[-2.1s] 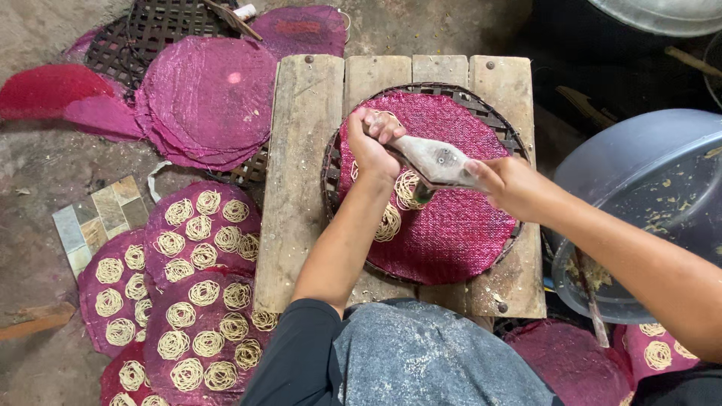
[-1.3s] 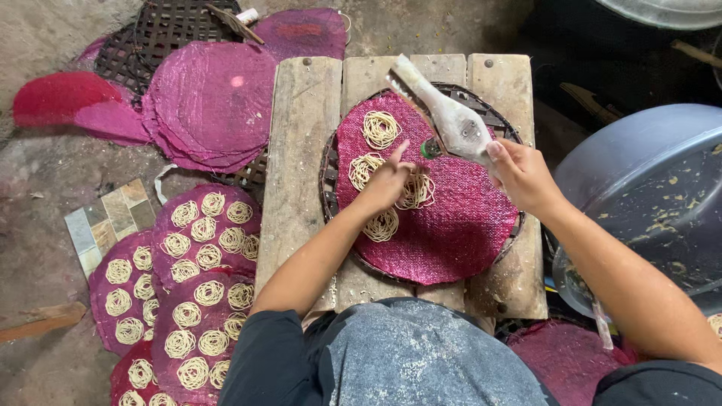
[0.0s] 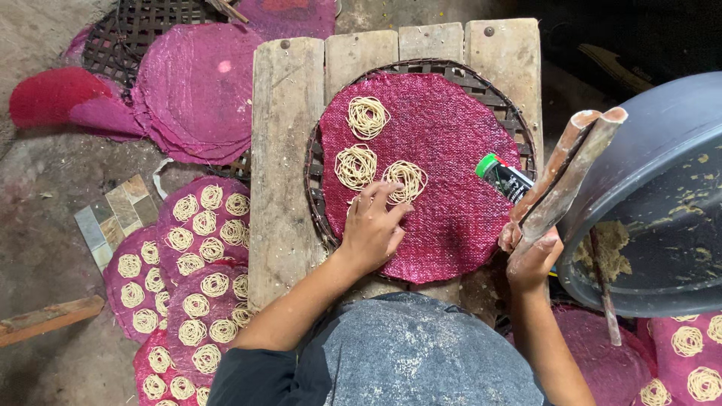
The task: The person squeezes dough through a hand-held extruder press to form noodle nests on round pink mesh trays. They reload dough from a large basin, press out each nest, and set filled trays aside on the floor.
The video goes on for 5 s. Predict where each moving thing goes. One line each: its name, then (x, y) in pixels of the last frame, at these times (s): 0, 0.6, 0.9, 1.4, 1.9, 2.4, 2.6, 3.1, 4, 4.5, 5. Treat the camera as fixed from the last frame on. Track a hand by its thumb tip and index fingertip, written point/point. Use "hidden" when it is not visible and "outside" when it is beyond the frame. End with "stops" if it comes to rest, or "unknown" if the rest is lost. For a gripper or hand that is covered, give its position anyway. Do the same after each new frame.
wooden noodle extruder press: (547, 197) (580, 220) (585, 209) (389, 258) (384, 233) (447, 224) (448, 187) (466, 184) (587, 175) (577, 200) (580, 215)
round woven tray with pink mesh: (422, 175) (425, 172) (423, 178) (414, 190) stops
wooden dough spatula: (605, 291) (605, 291) (605, 291) (605, 291) (605, 291) (605, 291) (605, 291) (605, 291) (593, 255) (604, 273) (555, 260)
left hand: (400, 229)/(408, 209) (338, 229)/(313, 206) (323, 166)/(309, 132) (425, 265)/(440, 263) (382, 229)/(389, 223) (423, 243)/(432, 245) (452, 218)/(454, 214) (462, 208)/(463, 196) (597, 200)/(617, 171) (598, 227)/(616, 197) (596, 239)/(617, 193)
right hand: (559, 240)/(522, 211) (590, 256)/(545, 219) (580, 237)/(539, 218) (460, 275)/(464, 250) (472, 268)/(481, 277) (583, 219)/(597, 198) (659, 252)/(702, 214) (563, 223)/(574, 216) (613, 283)/(608, 279) (623, 307)/(617, 286) (556, 283)/(551, 265)

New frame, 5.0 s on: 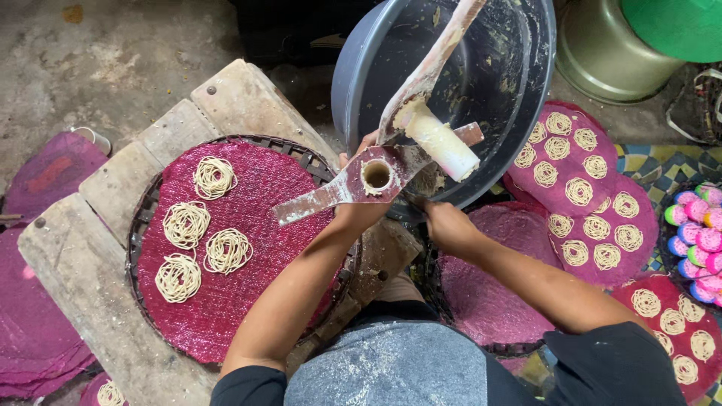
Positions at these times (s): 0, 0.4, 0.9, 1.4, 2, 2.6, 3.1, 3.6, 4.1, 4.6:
wooden noodle extruder press: (381, 167) (303, 163) (289, 254) (246, 271) (177, 290) (242, 261) (237, 278) (188, 277) (314, 271) (282, 338)
wooden dough spatula: (420, 201) (446, 187) (318, 255) (299, 222) (248, 243) (268, 249) (306, 232) (358, 237) (409, 243) (409, 243)
left hand: (406, 174)/(387, 134) (331, 172)/(320, 164) (310, 270)/(285, 230) (263, 287)/(246, 264) (207, 286)/(167, 277) (248, 270)/(193, 236) (263, 283)/(244, 254) (224, 281)/(215, 270) (334, 307)/(333, 272) (301, 320)/(282, 304)
right hand: (433, 216)/(422, 205) (486, 203)/(467, 190) (349, 245)/(345, 234) (325, 230)/(278, 220) (278, 251)/(249, 243) (278, 264)/(285, 248) (307, 256)/(288, 234) (509, 145)/(510, 125) (364, 215)/(301, 186) (285, 363)/(277, 362)

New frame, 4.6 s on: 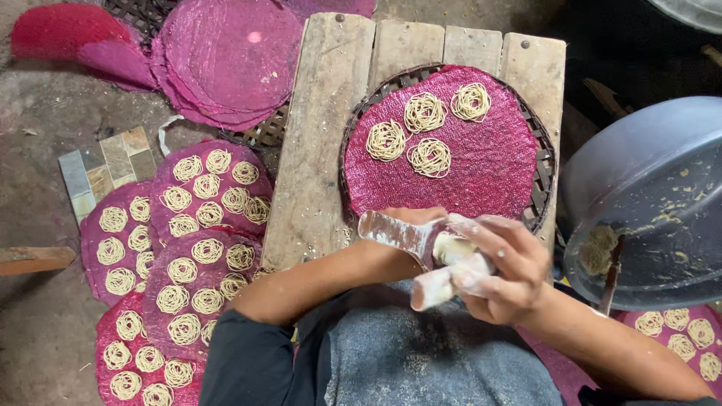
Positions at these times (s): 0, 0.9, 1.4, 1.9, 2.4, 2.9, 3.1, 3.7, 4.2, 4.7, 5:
wooden noodle extruder press: (442, 250) (442, 167) (426, 145) (429, 138) (434, 131) (461, 210) (453, 193) (442, 198) (463, 186) (483, 171) (484, 203)
left hand: (442, 252)/(443, 229) (328, 89)/(349, 96) (319, 81)/(336, 87) (318, 77)/(338, 78) (382, 148)/(382, 134) (346, 133)/(384, 131) (346, 119)/(371, 137) (338, 126)/(365, 142) (388, 143)/(411, 158) (404, 194)/(403, 157) (400, 126)/(431, 133)
right hand: (455, 269)/(467, 263) (497, 178)/(478, 197) (465, 163)/(474, 195) (467, 157)/(475, 170) (466, 154)/(460, 155) (513, 212)/(487, 239) (497, 213)/(497, 228) (481, 213)/(484, 244) (507, 204)/(499, 197) (520, 200)/(503, 196) (534, 212)/(515, 242)

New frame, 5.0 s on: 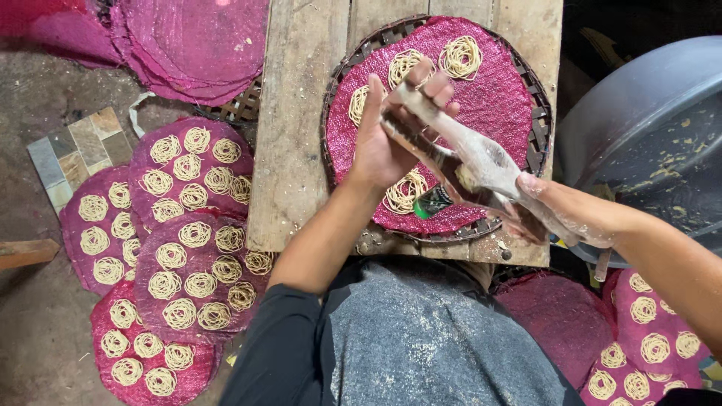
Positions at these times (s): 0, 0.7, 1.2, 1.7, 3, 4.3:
wooden noodle extruder press: (476, 167) (482, 124) (491, 116) (502, 107) (518, 157) (585, 173)
left hand: (382, 86)/(416, 93) (383, 44)/(407, 72) (395, 45)/(425, 61) (444, 123)/(445, 109) (455, 80)/(452, 99) (390, 144)/(392, 113)
right hand: (529, 174)/(510, 207) (520, 143)/(517, 154) (532, 137)/(527, 140) (542, 134)/(528, 138) (559, 170)/(549, 180) (610, 234)/(563, 210)

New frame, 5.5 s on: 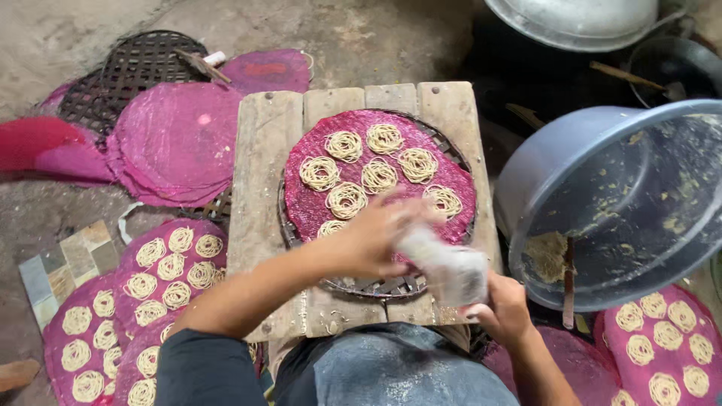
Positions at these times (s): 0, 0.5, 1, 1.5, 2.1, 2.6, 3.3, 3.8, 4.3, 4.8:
wooden noodle extruder press: (449, 268) (360, 361) (385, 274) (458, 212) (542, 205) (553, 205) (541, 216) (537, 233) (524, 195) (421, 237)
wooden dough spatula: (569, 280) (569, 280) (569, 280) (567, 278) (562, 276) (540, 276) (595, 276) (579, 283) (561, 291) (500, 249)
left hand: (412, 264)/(430, 219) (380, 332)/(384, 320) (351, 300)/(383, 290) (462, 249)/(462, 235) (556, 231)/(555, 215) (571, 232)/(564, 211) (553, 239)/(557, 219) (552, 257)/(559, 231) (542, 214)/(544, 203) (422, 256)/(433, 193)
right hand: (464, 313)/(466, 284) (426, 361)/(438, 328) (496, 255)/(491, 250) (566, 283)/(575, 283) (566, 294)/(566, 289) (550, 298)/(544, 280) (616, 304)/(610, 290) (544, 299)/(539, 291) (584, 325)/(576, 306) (535, 259)/(522, 243)

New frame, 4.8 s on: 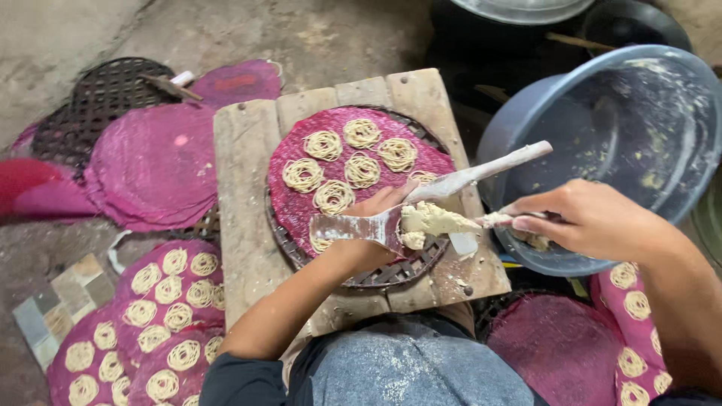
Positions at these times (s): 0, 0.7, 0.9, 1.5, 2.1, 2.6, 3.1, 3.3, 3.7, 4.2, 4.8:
wooden noodle extruder press: (408, 222) (350, 219) (360, 215) (351, 216) (317, 209) (315, 209) (311, 204) (304, 197) (320, 193) (319, 188) (409, 263)
wooden dough spatula: (485, 222) (455, 198) (411, 218) (417, 210) (422, 195) (427, 175) (404, 200) (352, 191) (381, 191) (585, 198) hidden
left hand: (412, 241)/(414, 178) (369, 242)/(366, 213) (375, 240)/(373, 207) (367, 236)/(358, 201) (340, 225)/(327, 195) (334, 219)/(298, 174) (327, 207)/(313, 185) (320, 204)/(285, 172) (339, 193)/(300, 159) (343, 210)/(341, 201) (408, 298)/(413, 268)
right hand: (518, 227)/(506, 214) (464, 213)/(446, 196) (393, 227)/(384, 207) (394, 222)/(385, 204) (417, 212)/(387, 191) (439, 196)/(413, 174) (392, 209)/(380, 192) (381, 208)/(358, 182) (398, 218)/(385, 206) (569, 230)/(572, 203) (473, 247)/(474, 202)

